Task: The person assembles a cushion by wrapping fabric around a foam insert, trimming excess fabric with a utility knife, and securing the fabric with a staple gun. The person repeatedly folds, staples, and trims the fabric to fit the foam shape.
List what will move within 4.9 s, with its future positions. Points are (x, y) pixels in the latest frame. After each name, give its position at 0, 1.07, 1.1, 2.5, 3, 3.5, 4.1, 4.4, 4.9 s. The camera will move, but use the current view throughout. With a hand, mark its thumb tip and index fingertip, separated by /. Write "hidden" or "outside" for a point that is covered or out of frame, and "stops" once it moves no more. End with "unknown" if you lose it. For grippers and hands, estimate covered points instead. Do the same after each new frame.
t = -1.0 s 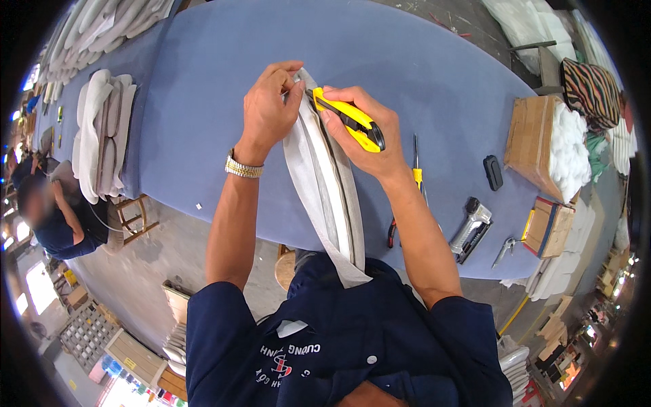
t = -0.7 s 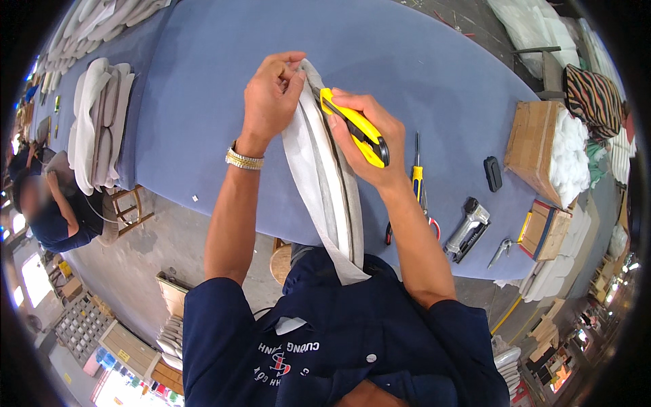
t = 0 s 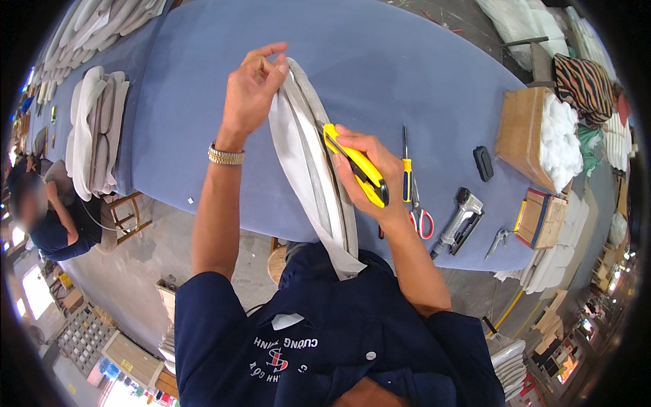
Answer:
light grey fabric-covered cushion: (316, 166) (305, 183) (304, 183) (307, 181) (308, 189) (316, 185) (325, 190) stops
yellow utility knife: (355, 164) (366, 238) (366, 239) (383, 272) (374, 279) (379, 278) (387, 293) (395, 291) (386, 277)
thin white fabric strip: hidden (311, 128) (317, 129) (334, 174) (334, 174) (347, 188) (348, 183) (344, 185) (344, 192)
left hand: (285, 65)/(278, 81) (326, 156)/(305, 141) (326, 157)/(307, 140) (329, 258)/(331, 251) (327, 245)/(319, 238) (354, 200)/(342, 196) (359, 195)/(349, 195) (349, 192)/(340, 197) (355, 195)/(345, 200)
right hand: (337, 155)/(343, 143) (341, 218)/(346, 205) (341, 218)/(347, 206) (358, 251)/(365, 240) (353, 257)/(359, 244) (360, 253)/(365, 242) (370, 272)/(375, 264) (372, 271)/(380, 261) (364, 256)/(369, 246)

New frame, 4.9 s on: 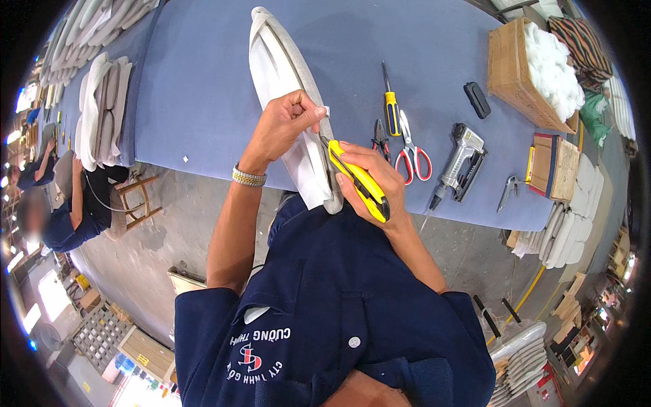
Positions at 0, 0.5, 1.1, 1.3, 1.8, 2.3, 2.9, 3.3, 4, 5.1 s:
light grey fabric-covered cushion: (296, 112) (298, 110) (301, 115) (303, 112) (300, 116) (279, 117) (265, 129) stops
yellow utility knife: (358, 180) (360, 195) (369, 219) (373, 227) (371, 229) (444, 137) (437, 122) stops
thin white fabric strip: (318, 115) (320, 116) (325, 110) (326, 107) (314, 102) (299, 85) (283, 150) (227, 183) (229, 193) hidden
left hand: (325, 110)/(316, 118) (330, 107)/(320, 115) (333, 102)/(322, 110) (333, 97)/(323, 107) (330, 71)/(320, 81) (286, 95)/(277, 100) (287, 167)/(282, 168) (207, 188)/(209, 184) (199, 256)/(204, 253) (245, 155)/(248, 148)
right hand: (341, 174)/(343, 157) (345, 189)/(350, 174) (354, 213)/(359, 200) (356, 220)/(361, 207) (354, 225)/(355, 211) (435, 141)/(451, 135) (311, 173)/(311, 139) (218, 190)/(209, 182) (228, 201)/(229, 192) (392, 173)/(393, 169)

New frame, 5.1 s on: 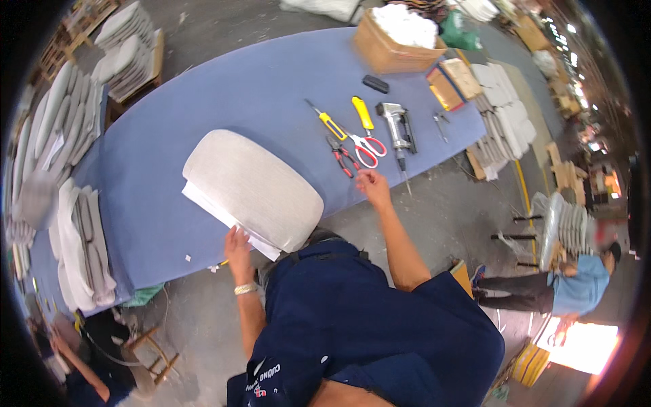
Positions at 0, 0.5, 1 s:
light grey fabric-covered cushion: (254, 191) (249, 186) (239, 171)
left hand: (240, 229)/(237, 226) (238, 212)/(227, 223) (222, 197)/(218, 200)
right hand: (360, 175)/(358, 173) (327, 127)/(325, 115) (263, 171)/(261, 151)

